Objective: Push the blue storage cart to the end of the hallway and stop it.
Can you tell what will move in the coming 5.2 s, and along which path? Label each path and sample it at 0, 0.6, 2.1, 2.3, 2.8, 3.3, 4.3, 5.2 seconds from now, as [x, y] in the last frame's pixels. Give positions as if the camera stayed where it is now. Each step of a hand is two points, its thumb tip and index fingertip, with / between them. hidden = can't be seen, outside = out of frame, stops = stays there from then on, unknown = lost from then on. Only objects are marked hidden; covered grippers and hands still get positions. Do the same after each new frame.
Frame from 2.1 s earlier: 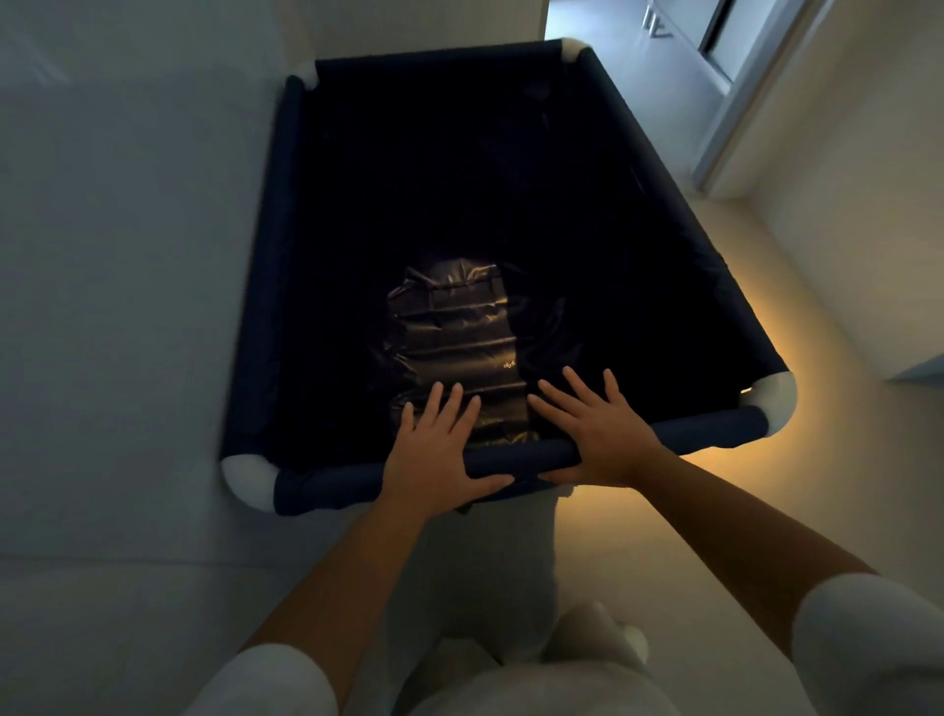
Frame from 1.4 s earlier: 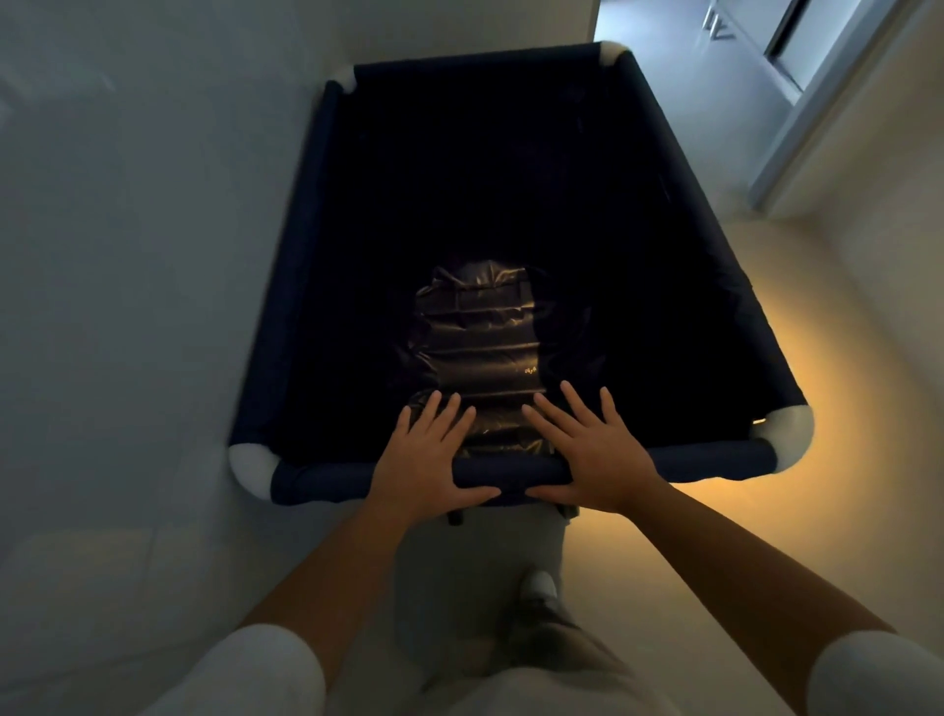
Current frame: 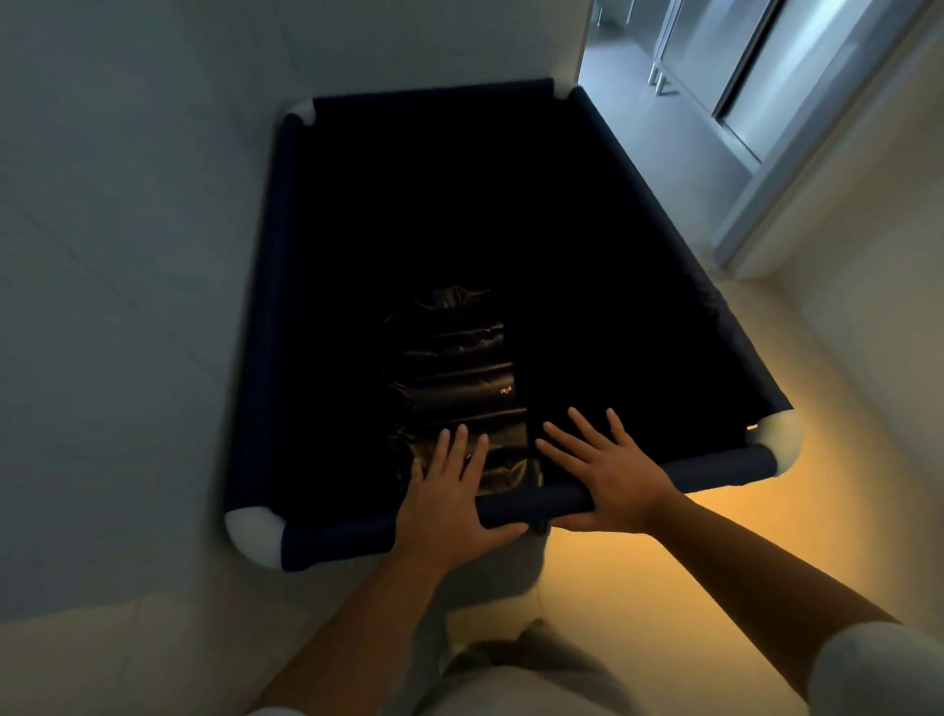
blue fabric storage cart: [479, 298] [484, 289] [485, 308] [472, 317] [454, 329] [452, 329] [461, 328] [473, 327]
left hand: [524, 522]/[479, 429] [509, 527]/[468, 441] [497, 538]/[456, 457] [469, 532]/[425, 468] [411, 553]/[385, 451] [418, 545]/[383, 454] stops
right hand: [546, 512]/[534, 432] [534, 520]/[526, 435] [509, 526]/[513, 438] [494, 527]/[506, 442] [453, 533]/[466, 441] [439, 537]/[448, 442] stops

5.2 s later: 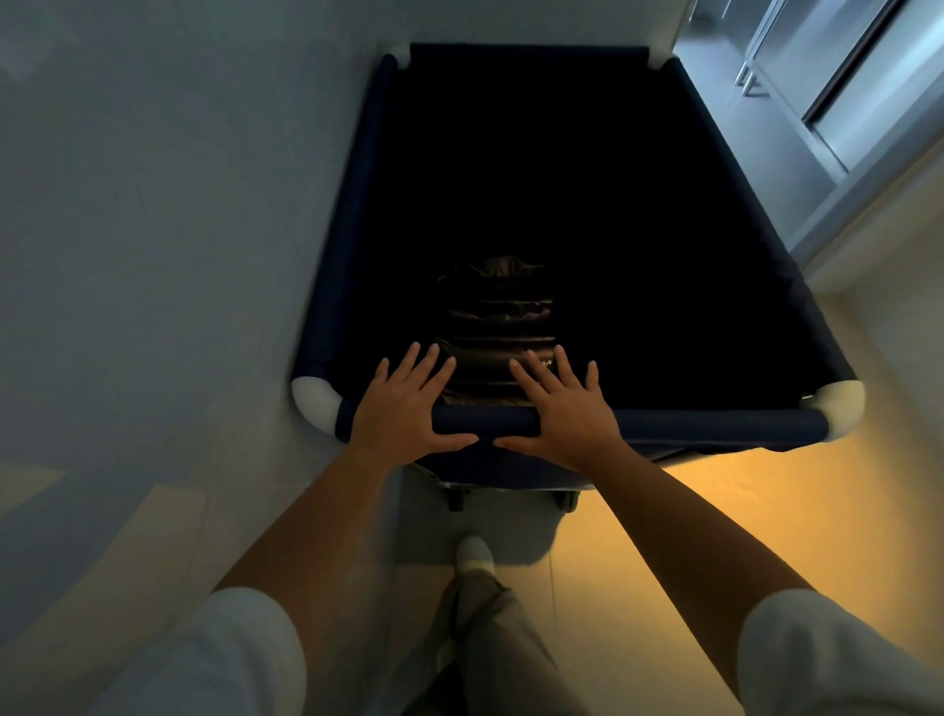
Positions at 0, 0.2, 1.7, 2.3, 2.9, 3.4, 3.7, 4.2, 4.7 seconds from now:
blue fabric storage cart: [553, 239] [552, 239] [533, 241] [531, 245] [530, 246] [533, 243] [533, 241] [530, 239] [529, 252]
left hand: [476, 435]/[448, 358] [481, 433]/[448, 354] [655, 430]/[620, 360] [651, 430]/[618, 358] [652, 429]/[620, 356] [650, 429]/[616, 357] [652, 430]/[617, 357] stops
right hand: [493, 437]/[512, 356] [493, 437]/[512, 354] [653, 432]/[661, 355] [650, 432]/[666, 352] [651, 433]/[666, 351] [651, 431]/[667, 350] [651, 432]/[667, 351] [651, 434]/[673, 355] [653, 433]/[674, 357]

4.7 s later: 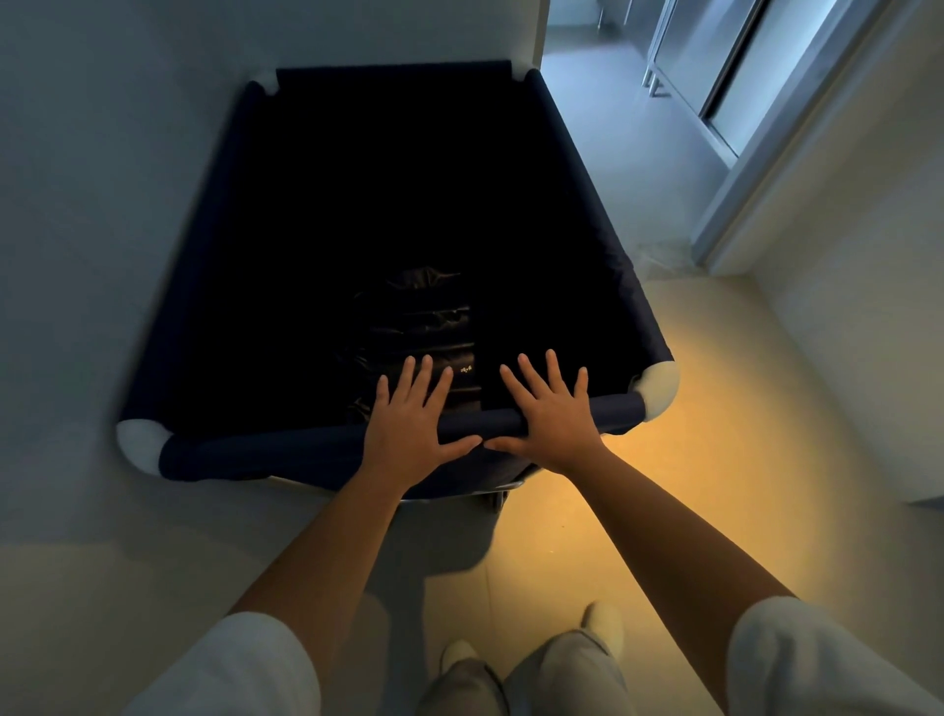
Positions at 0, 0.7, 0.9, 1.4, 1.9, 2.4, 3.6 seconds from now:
left hand: [478, 434]/[443, 366] [607, 402]/[574, 341] [653, 364]/[623, 305] [646, 277]/[610, 232] [609, 226]/[570, 195] [582, 216]/[541, 201] [603, 207]/[554, 213]
right hand: [484, 435]/[502, 359] [613, 403]/[620, 337] [662, 379]/[665, 317] [676, 305]/[673, 252] [633, 235]/[625, 189] [586, 209]/[561, 170] [594, 203]/[548, 200]

